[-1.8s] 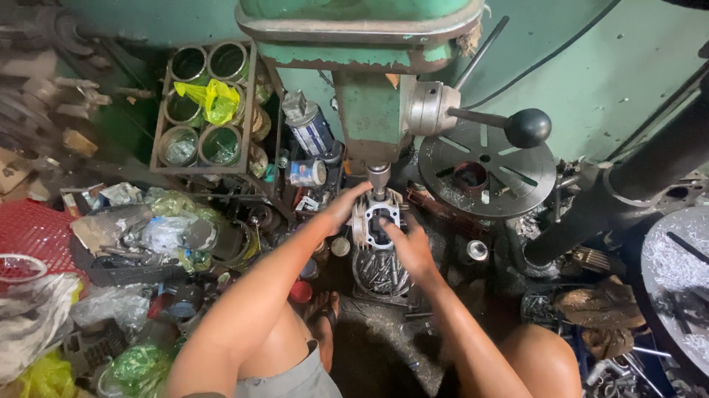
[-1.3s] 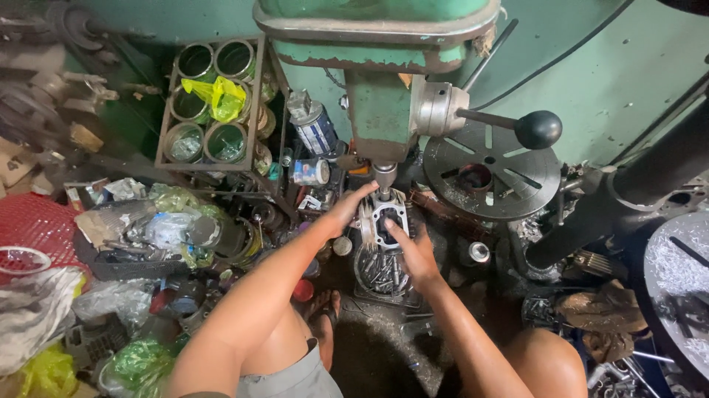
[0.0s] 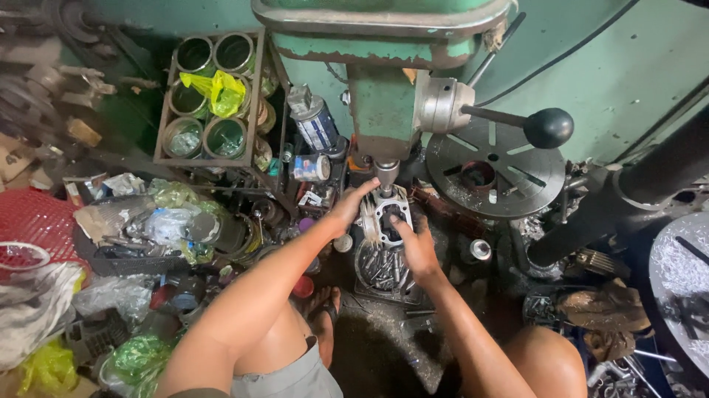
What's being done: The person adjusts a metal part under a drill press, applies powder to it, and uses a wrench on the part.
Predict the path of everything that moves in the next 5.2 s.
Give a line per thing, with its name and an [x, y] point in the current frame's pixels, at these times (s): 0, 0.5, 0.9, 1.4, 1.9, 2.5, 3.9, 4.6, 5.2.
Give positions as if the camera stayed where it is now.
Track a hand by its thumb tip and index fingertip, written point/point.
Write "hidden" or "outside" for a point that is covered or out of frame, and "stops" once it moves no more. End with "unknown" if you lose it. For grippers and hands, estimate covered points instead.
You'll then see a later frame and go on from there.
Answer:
left hand: [378, 181]/[369, 197] [390, 174]/[384, 192] [379, 182]/[374, 199] [383, 174]/[369, 192] stops

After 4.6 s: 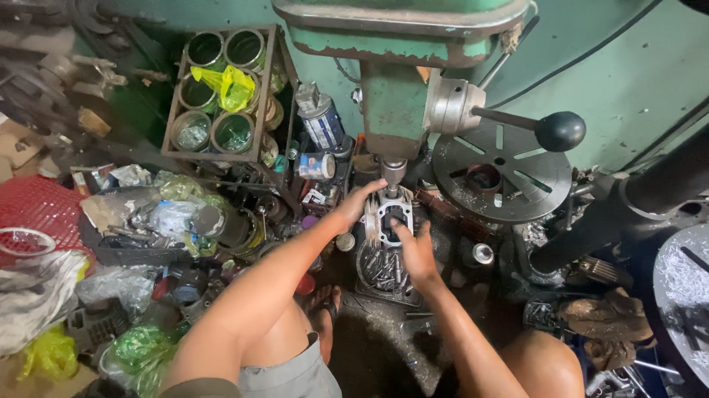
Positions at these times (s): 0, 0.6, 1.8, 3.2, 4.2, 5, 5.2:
finned aluminium cylinder head: [390, 219] [391, 219] [391, 219] [393, 219] [392, 217] [416, 206] [419, 206]
left hand: [388, 180]/[386, 189] [387, 181]/[382, 191] [397, 177]/[389, 190] [395, 177]/[381, 192] [393, 178]/[383, 190] [488, 191]/[493, 171] [494, 186]/[492, 171]
right hand: [392, 219]/[420, 222] [396, 220]/[413, 220] [394, 217]/[410, 216] [396, 215]/[422, 214] [396, 217]/[425, 220] [413, 207]/[426, 206] [416, 207]/[430, 204]

